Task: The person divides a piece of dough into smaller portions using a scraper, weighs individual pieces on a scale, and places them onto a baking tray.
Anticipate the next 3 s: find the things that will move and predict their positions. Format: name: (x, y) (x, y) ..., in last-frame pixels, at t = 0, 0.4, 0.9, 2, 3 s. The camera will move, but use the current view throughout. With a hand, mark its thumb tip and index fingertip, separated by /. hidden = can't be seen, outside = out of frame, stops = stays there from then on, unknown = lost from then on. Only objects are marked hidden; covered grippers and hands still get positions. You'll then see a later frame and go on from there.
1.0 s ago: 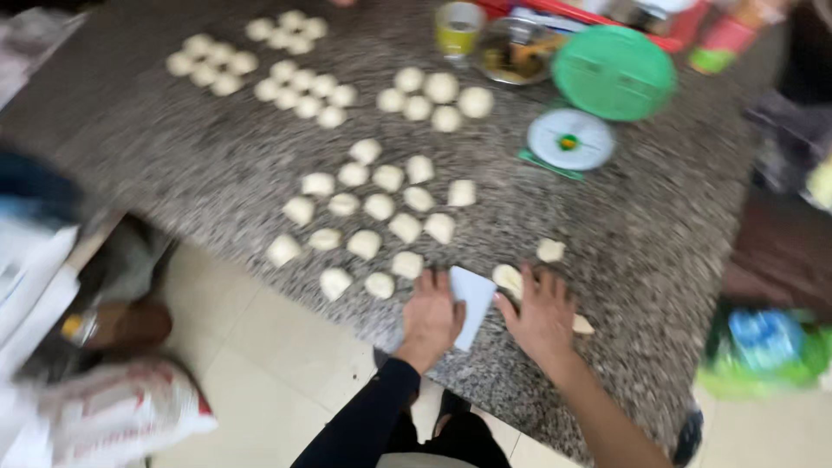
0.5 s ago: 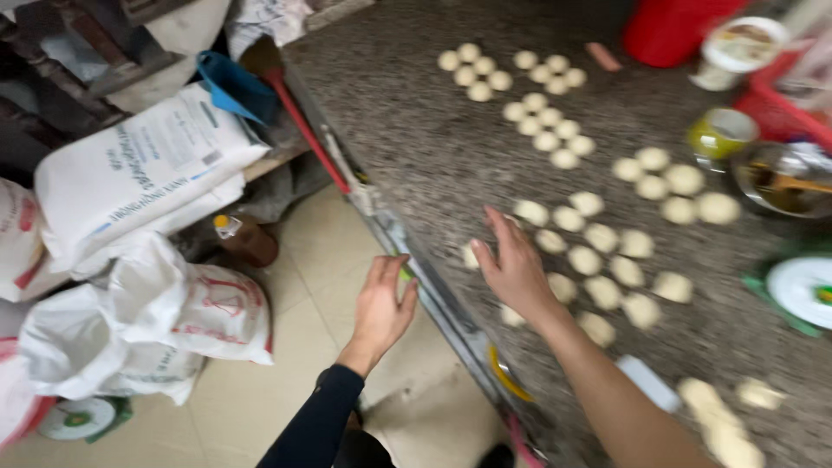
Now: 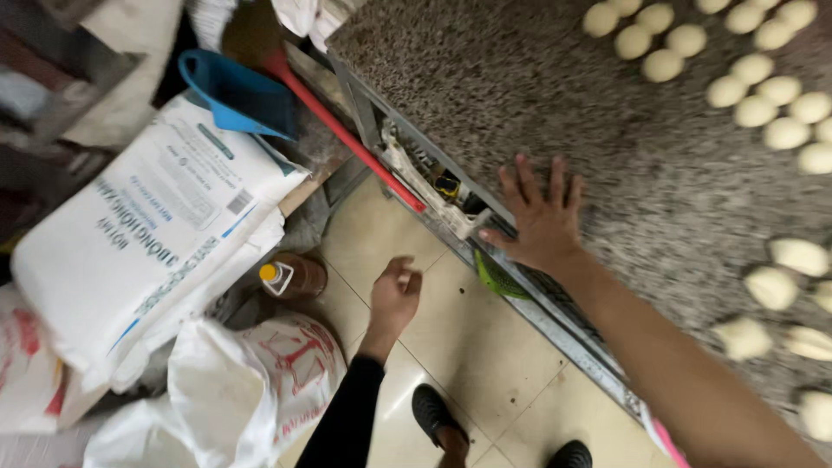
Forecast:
white plastic utensil basket: (429, 185) (432, 196) (431, 208) (418, 203) (396, 220)
grey rolling pin: hidden hidden hidden (365, 154) (344, 172)
left hand: (417, 275)/(411, 261) (431, 190)/(420, 192) (396, 223)/(395, 235) (442, 253)/(426, 250) (367, 218)/(352, 213)
right hand: (482, 234)/(504, 170) (448, 210)/(472, 149) (450, 201)/(470, 142) (448, 188)/(462, 130) (433, 189)/(444, 134)

